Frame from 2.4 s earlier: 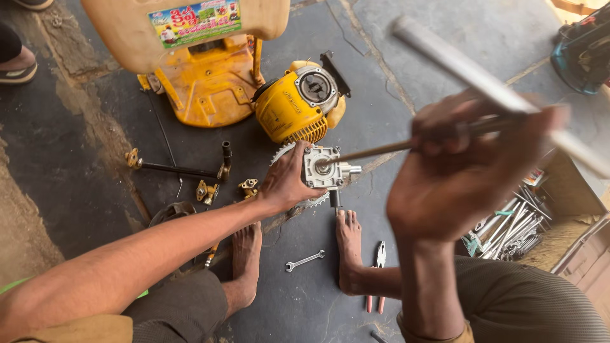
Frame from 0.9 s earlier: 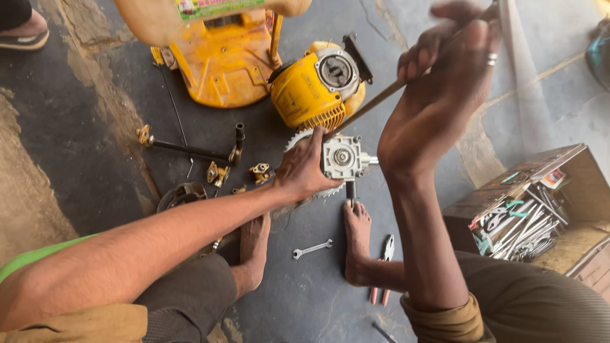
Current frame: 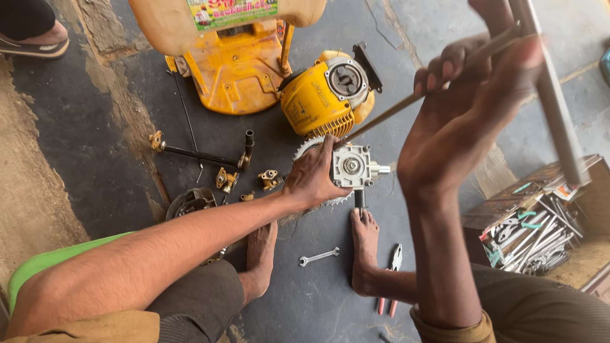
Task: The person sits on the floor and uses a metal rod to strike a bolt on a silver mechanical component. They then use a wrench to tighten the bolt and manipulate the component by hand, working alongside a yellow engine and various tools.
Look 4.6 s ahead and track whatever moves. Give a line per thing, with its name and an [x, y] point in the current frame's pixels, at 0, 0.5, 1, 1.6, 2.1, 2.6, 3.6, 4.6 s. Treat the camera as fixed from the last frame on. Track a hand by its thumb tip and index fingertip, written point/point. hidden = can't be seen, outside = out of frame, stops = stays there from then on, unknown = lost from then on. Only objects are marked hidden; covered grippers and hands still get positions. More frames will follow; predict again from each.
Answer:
T-handle socket wrench: [438, 84] [464, 107] [512, 129] [411, 193] [400, 208] [400, 227] stops
right hand: [518, 81]/[467, 38] [584, 65]/[489, 91] outside/[583, 117] [413, 175]/[411, 186] [394, 194]/[398, 193] [408, 202]/[399, 175] [372, 181]/[357, 172] [387, 137]/[389, 138]

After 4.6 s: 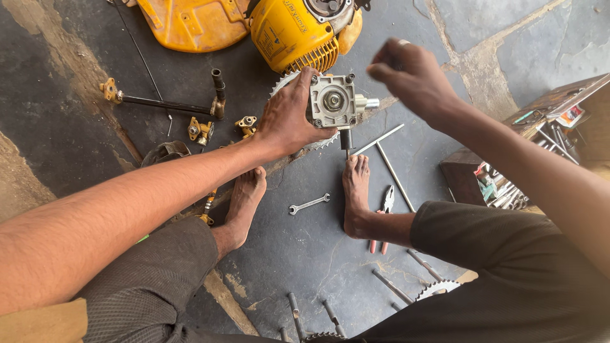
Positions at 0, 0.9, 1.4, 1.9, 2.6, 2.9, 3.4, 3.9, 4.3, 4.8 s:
left hand: [333, 133]/[314, 75] [333, 132]/[314, 73] [333, 130]/[314, 70] [333, 131]/[314, 71] [334, 132]/[315, 72] [336, 130]/[313, 62] [331, 128]/[313, 70] [331, 127]/[313, 71] [331, 129]/[314, 72] [329, 130]/[311, 68]
right hand: [370, 67]/[374, 69] [350, 81]/[349, 64] [349, 76]/[353, 70] [346, 80]/[356, 67] [354, 81]/[351, 69] [348, 80]/[355, 74] [348, 75]/[346, 66] [351, 48]/[358, 65] [313, 80]/[323, 66] [315, 88]/[311, 68]

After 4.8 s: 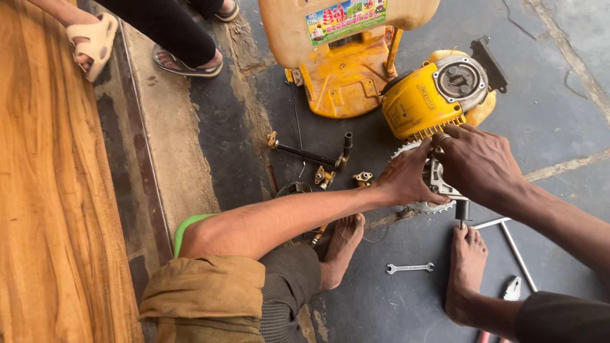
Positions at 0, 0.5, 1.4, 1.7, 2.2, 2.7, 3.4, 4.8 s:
right hand: [441, 161]/[439, 144] [436, 157]/[446, 141] [452, 161]/[440, 155] [437, 155]/[448, 149] [485, 128]/[476, 142] [433, 197]/[446, 188] [435, 201]/[439, 185] [454, 178]/[457, 154]

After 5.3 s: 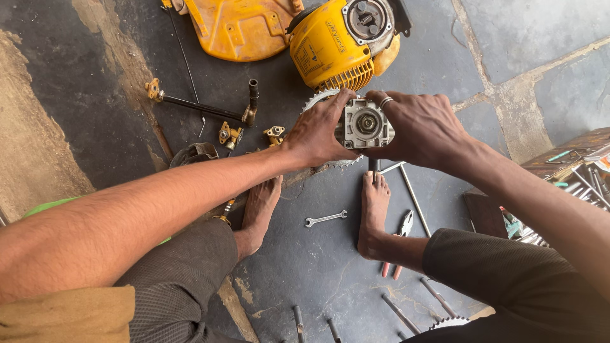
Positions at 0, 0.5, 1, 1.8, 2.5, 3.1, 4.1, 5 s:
right hand: [365, 156]/[368, 97] [365, 155]/[370, 97] [368, 154]/[371, 99] [368, 156]/[368, 103] [369, 157]/[370, 99] [378, 164]/[381, 96] [374, 167]/[372, 110] [387, 133]/[407, 95]

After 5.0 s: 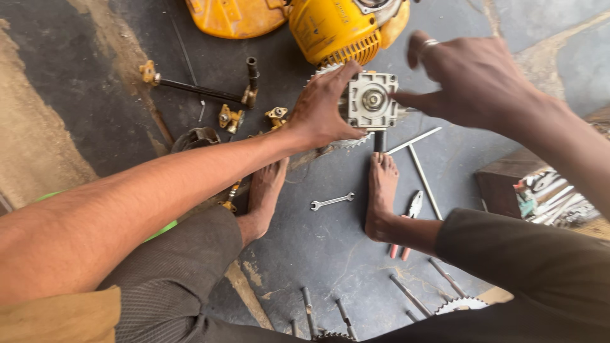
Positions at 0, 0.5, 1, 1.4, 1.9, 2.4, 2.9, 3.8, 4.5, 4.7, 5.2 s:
small open-ended spanner: [333, 201] [333, 201] [333, 201] [332, 200] [331, 199] [328, 212] [390, 177] [428, 129] [417, 127] [420, 128] [427, 129]
right hand: [396, 108]/[417, 65] [345, 202]/[351, 200] [324, 178]/[321, 174] [320, 183]/[317, 174] [339, 203]/[341, 189] [337, 218]/[337, 216] [420, 200]/[398, 180] [435, 135]/[433, 132] [442, 128]/[418, 122] [441, 131]/[417, 123] [437, 133]/[428, 127]

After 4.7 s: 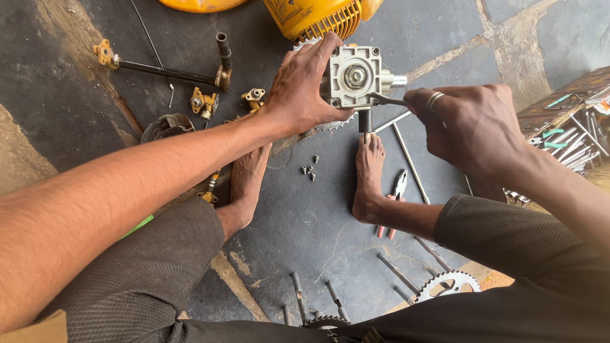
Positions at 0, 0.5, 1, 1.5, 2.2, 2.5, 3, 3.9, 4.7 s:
small open-ended spanner: [408, 105] [414, 106] [423, 108] [420, 105] [426, 88] [389, 83] [376, 68] [437, 5] [396, 57]
square silver gearbox cover: [356, 77] [356, 77] [356, 77] [356, 77] [358, 77] [357, 78] [361, 77] [404, 12] [378, 61]
left hand: [350, 115]/[336, 39] [356, 120]/[342, 46] [354, 121]/[343, 44] [355, 121]/[341, 36] [363, 119]/[343, 40] [359, 116]/[343, 46] [357, 117]/[344, 46] [352, 115]/[348, 41] [344, 122]/[345, 51]
right hand: [428, 107]/[404, 100] [424, 109]/[415, 104] [428, 117]/[425, 109] [424, 113]/[424, 100] [392, 123]/[410, 65] [371, 122]/[370, 31] [370, 112]/[367, 39] [396, 62]/outside [386, 96]/[383, 17]

